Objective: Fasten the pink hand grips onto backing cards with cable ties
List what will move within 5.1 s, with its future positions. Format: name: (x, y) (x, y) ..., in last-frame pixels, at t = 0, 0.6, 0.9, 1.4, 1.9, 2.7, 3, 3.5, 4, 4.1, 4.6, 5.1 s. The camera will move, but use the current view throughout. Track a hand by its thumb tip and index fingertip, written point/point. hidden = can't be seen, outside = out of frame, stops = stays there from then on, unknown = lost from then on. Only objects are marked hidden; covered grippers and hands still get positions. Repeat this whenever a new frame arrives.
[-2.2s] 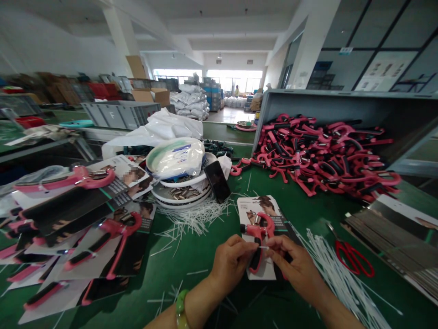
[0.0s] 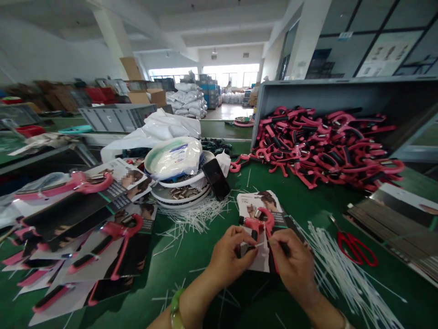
pink hand grip on backing card: (261, 227) (257, 220) (256, 220) (259, 219) (264, 221) (265, 222) (266, 222) (267, 226) stops
red-handled scissors: (350, 243) (350, 243) (350, 243) (350, 243) (350, 243) (350, 243) (350, 243) (350, 243) (354, 247) (357, 252) (360, 235) (295, 251)
left hand: (255, 250)/(257, 245) (237, 232)/(236, 227) (243, 237)/(244, 229) (243, 235)/(243, 229) (248, 235)/(245, 229) (250, 234)/(248, 228) (249, 236)/(247, 232) (256, 240)/(254, 230) (268, 232)/(268, 234) (267, 230)/(268, 235) (267, 232)/(267, 237) (267, 233)/(265, 239)
right hand: (273, 239)/(270, 243) (273, 249)/(272, 249) (257, 241)/(256, 241) (256, 236)/(249, 236) (259, 245)/(255, 249) (262, 247)/(262, 257) (263, 254)/(262, 261) (356, 240)/(359, 248) (359, 244)/(361, 250) (361, 246)/(361, 252) (357, 234)/(351, 224) (306, 259)/(290, 232)

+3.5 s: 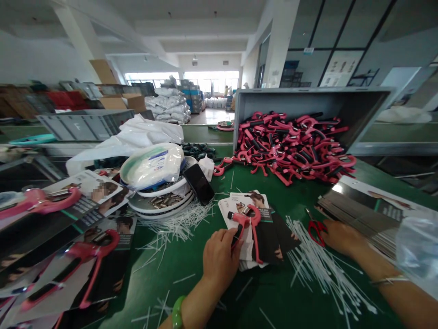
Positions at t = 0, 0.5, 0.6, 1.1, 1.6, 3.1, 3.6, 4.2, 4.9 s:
red-handled scissors: (315, 228) (322, 234) (325, 238) (323, 223) (268, 245) (269, 237) (267, 236) (269, 234) (264, 241)
left hand: (238, 240)/(236, 231) (248, 231)/(249, 232) (248, 229)/(249, 234) (248, 231)/(248, 236) (248, 231)/(247, 238) (246, 230)/(247, 238) (252, 236)/(251, 241) (233, 220)/(234, 222) (237, 239)/(234, 241)
right hand: (324, 227)/(327, 234) (326, 231)/(328, 235) (328, 232)/(329, 237) (322, 222)/(318, 214) (282, 251)/(268, 228) (278, 237)/(266, 228) (276, 236)/(265, 227) (274, 236)/(265, 227) (269, 257)/(267, 245)

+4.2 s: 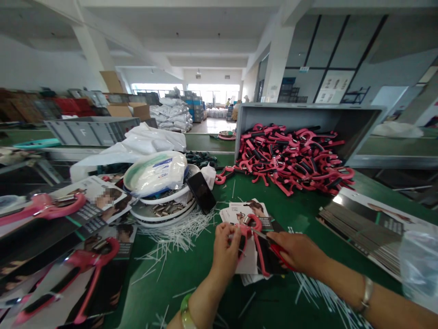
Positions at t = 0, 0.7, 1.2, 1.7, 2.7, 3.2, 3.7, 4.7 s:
pink hand grip on backing card: (251, 234) (250, 235) (250, 235) (250, 235) (236, 242) (80, 271) (108, 281) (73, 259)
red-handled scissors: (274, 245) (272, 251) (270, 249) (266, 247) hidden hidden (361, 275) hidden
pile of carded pink hand grips: (60, 265) (60, 265) (60, 265) (60, 265) (60, 265) (60, 265) (60, 265) (66, 272)
left hand: (236, 229)/(237, 231) (241, 250)/(236, 251) (238, 253)/(238, 252) (239, 255)/(238, 252) (212, 245)/(213, 238) (22, 295)/(29, 279) (101, 303)/(105, 282) outside/(1, 246)
right hand: (277, 246)/(268, 238) (273, 269)/(271, 257) (279, 273)/(267, 257) (271, 271)/(264, 254) unknown

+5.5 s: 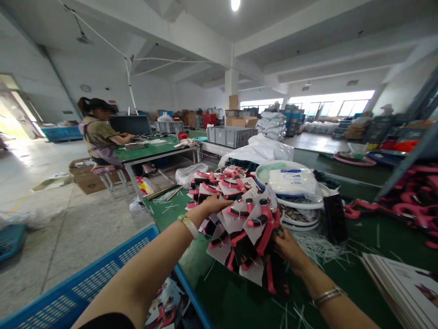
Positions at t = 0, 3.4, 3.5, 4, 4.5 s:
pink hand grip on backing card: (259, 225) (232, 199) (232, 200) (232, 218) (240, 224)
pile of carded pink hand grips: (236, 230) (225, 211) (226, 212) (227, 239) (227, 242)
left hand: (233, 201)/(225, 197) (187, 192)/(186, 193) (192, 191)/(188, 193) (206, 220)/(205, 215) (197, 203)/(198, 213)
right hand: (269, 228)/(273, 223) (237, 200)/(241, 203) (234, 203)/(238, 206) (241, 224)/(244, 224) (251, 230)/(249, 231)

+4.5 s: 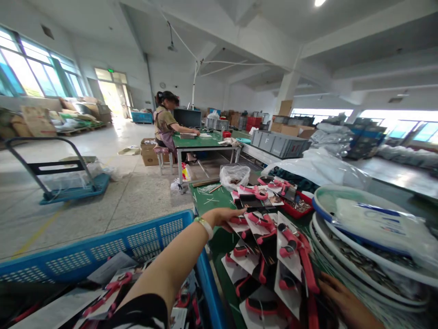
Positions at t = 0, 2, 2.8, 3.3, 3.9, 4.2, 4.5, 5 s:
pile of carded pink hand grips: (268, 267) (140, 271) stops
pink hand grip on backing card: hidden (286, 315) (292, 312) (251, 287) (231, 208) (231, 209) (227, 207) (223, 204)
pink hand grip on backing card: hidden (247, 270) (249, 271) (243, 279) (228, 210) (229, 211) (225, 209) (220, 206)
pink hand grip on backing card: (277, 187) (277, 187) (277, 187) (277, 187) (277, 187) (273, 185) (274, 184) (224, 201)
left hand: (245, 210)/(242, 220) (226, 269)/(222, 261) (234, 279)/(229, 273) (237, 269)/(232, 262) (226, 212)/(221, 207) (225, 212)/(220, 205) (222, 207)/(216, 204) (219, 206)/(214, 204)
right hand: (316, 273)/(308, 271) outside/(316, 312) outside/(302, 305) (267, 299)/(259, 271) (287, 204)/(294, 196) (280, 195)/(282, 185) (280, 188)/(281, 189) (264, 198)/(266, 198)

